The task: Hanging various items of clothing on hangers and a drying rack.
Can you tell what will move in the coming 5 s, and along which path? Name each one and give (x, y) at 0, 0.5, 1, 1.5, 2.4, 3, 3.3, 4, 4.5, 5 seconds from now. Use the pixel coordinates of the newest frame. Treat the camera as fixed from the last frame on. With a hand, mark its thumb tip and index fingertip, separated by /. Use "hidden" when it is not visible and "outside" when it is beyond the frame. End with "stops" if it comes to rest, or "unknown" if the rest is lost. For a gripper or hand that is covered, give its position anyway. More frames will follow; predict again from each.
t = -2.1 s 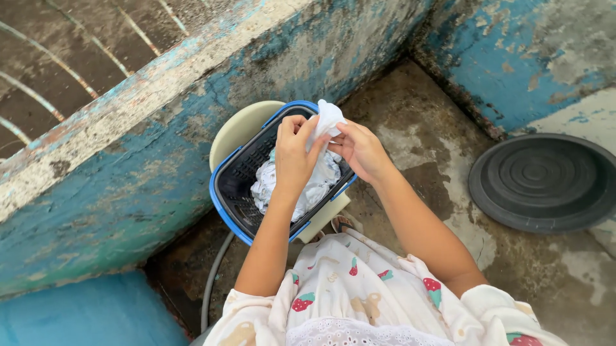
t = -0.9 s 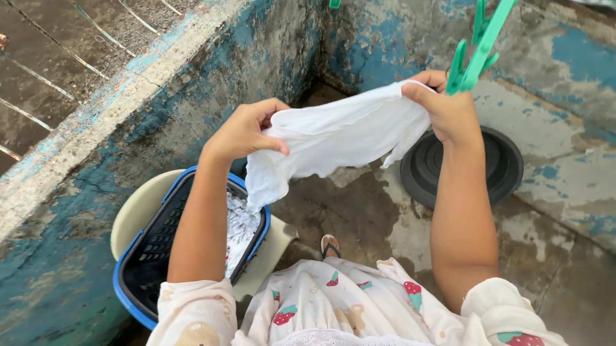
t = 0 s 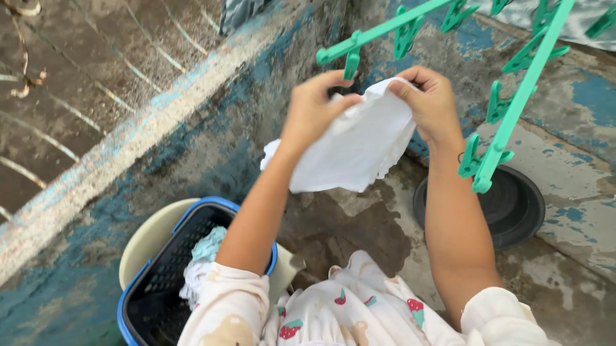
plain white baby shirt: (348, 144) (373, 131) (364, 124) (366, 131) (320, 135) (327, 148) (347, 160) (438, 163) stops
green plastic clip hanger: (501, 48) (532, 19) (526, 21) (533, 17) (459, 40) (497, 40) (503, 44) (561, 96) (590, 143) (590, 143)
left hand: (355, 93)/(348, 73) (382, 68)/(381, 64) (369, 65)/(365, 60) (372, 69)/(367, 60) (292, 125)/(291, 120) (327, 100)/(318, 97) (341, 97)/(337, 93) (366, 139)/(371, 132) (366, 150)/(372, 143) (213, 169)/(212, 164)
right hand: (393, 84)/(395, 83) (424, 26)/(394, 18) (410, 32)/(405, 38) (396, 53)/(396, 42) (342, 66)/(343, 64) (362, 73)/(371, 74) (363, 82)/(378, 80) (450, 151)/(446, 118) (396, 195)/(408, 189) (256, 177)/(254, 171)

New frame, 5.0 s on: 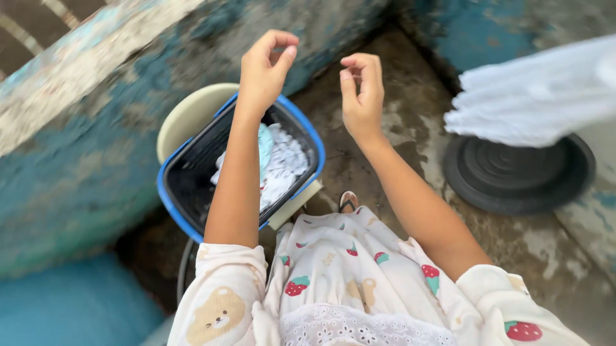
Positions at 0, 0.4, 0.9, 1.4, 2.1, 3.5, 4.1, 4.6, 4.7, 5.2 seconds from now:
white baby shirt with red trim: hidden (244, 181) (239, 178) (222, 170) (308, 98) (420, 104) (429, 91) (523, 203) (562, 217) outside
left hand: (294, 50)/(294, 43) (237, 177)/(229, 171) (240, 179)/(239, 180) (225, 163)/(225, 149) (255, 76)/(255, 69) (437, 67)/(440, 49) (441, 1)/outside (567, 211)/(568, 195) (613, 213)/(601, 206) outside
right hand: (347, 72)/(348, 64) (262, 141)/(257, 136) (271, 180)/(262, 169) (236, 159)/(218, 114) (358, 84)/(352, 60) (429, 64)/(435, 66) (465, 125)/(464, 120) (564, 200)/(586, 189) outside outside

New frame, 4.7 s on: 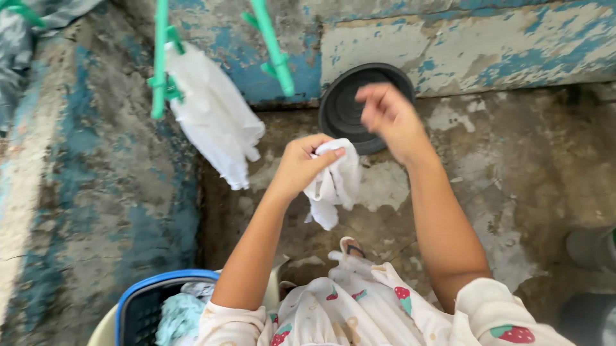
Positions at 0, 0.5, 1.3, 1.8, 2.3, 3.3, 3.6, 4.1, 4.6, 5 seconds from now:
white baby shirt with red trim: (332, 181) (354, 154) (347, 147) (358, 89) (358, 84) (350, 61) (357, 65) (320, 86) (305, 102) (323, 76)
green plastic clip hanger: (217, 34) (217, 34) (217, 34) outside outside outside outside outside outside outside
left hand: (341, 155)/(340, 152) (391, 112)/(384, 112) (379, 94)/(385, 91) (404, 14)/(415, 3) outside outside (372, 21)/outside (309, 75)/(307, 79) (284, 53)/(283, 51) (330, 7)/(326, 11)
right hand: (365, 116)/(365, 95) outside (425, 29)/(425, 12) outside outside outside outside outside outside outside

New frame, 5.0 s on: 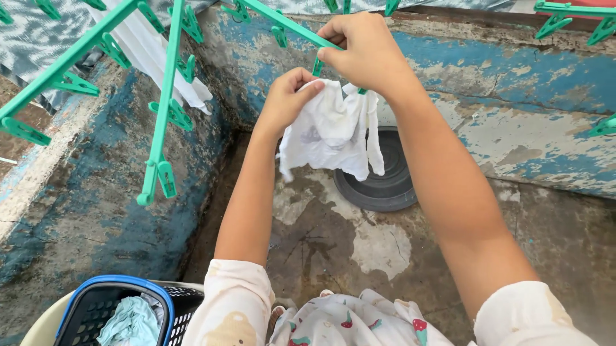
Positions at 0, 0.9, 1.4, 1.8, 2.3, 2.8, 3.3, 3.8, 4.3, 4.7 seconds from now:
white baby shirt with red trim: (329, 133) (342, 126) (358, 97) stops
white baby shirt with yellow-green motif: hidden hidden hidden hidden hidden hidden hidden (182, 319) (159, 328) (90, 335)
green plastic clip hanger: (177, 19) (185, 25) (266, 111) stops
light blue cloth: (130, 322) (130, 322) (130, 322) (130, 322) (130, 322) (124, 303) (130, 305) (161, 287) stops
left hand: (321, 85)/(318, 87) (322, 67)/(319, 70) (281, 138)/(277, 126) (113, 269)/(110, 261) outside outside outside outside outside outside
right hand: (325, 54)/(323, 39) (340, 56)/(334, 41) (291, 142)/(282, 125) (153, 260)/(139, 256) (150, 303)/(152, 297) (141, 291)/(145, 288) (132, 300)/(128, 286) (194, 311)/(195, 310) (169, 326)/(174, 309) (97, 317)/(98, 314)

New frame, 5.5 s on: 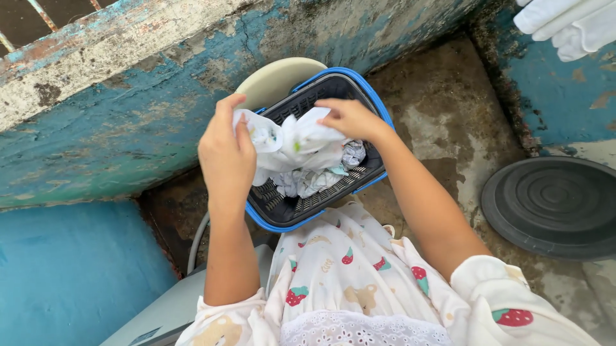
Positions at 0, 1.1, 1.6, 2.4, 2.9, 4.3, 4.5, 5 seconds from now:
white baby shirt with yellow-green motif: (313, 139) (498, 130) outside outside outside hidden hidden hidden
white baby garment with small colorful prints: (262, 142) (372, 154) (466, 196) (564, 248) (598, 261) outside outside outside
left hand: (240, 120)/(241, 101) (378, 131)/(382, 112) (591, 127)/(601, 132) outside outside outside outside outside
right hand: (324, 119)/(321, 107) (516, 73)/(524, 65) (582, 174)/(591, 155) outside outside outside outside outside

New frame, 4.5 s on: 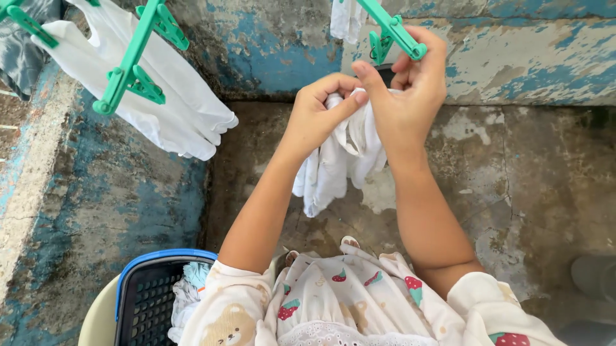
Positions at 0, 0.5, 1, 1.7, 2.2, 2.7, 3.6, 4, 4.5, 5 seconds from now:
white baby shirt with yellow-green motif: (354, 142) (350, 122) (381, 64) (316, 93) (317, 79) (359, 48) (321, 28) stops
white baby garment with small colorful prints: (313, 183) (310, 177) (316, 144) (285, 161) (267, 148) (303, 112) (316, 121) (302, 155) (270, 208) (259, 207)
green plastic clip hanger: (149, 24) (141, 11) outside (181, 7) outside outside outside outside outside outside
left hand: (362, 97)/(360, 92) (356, 77)/(354, 75) (376, 51)/(368, 44) (290, 96)/(286, 79) (283, 62)/(285, 59) (337, 24)/(335, 22) (331, 34)/(328, 21) (322, 100)/(310, 89) (283, 139)/(269, 125) (252, 189)/(243, 181)
right hand: (357, 63)/(407, 33) (385, 40)/(396, 43) (385, 48)/(406, 19) outside outside outside outside (353, 14)/outside (307, 61)/(311, 54) (417, 1)/outside

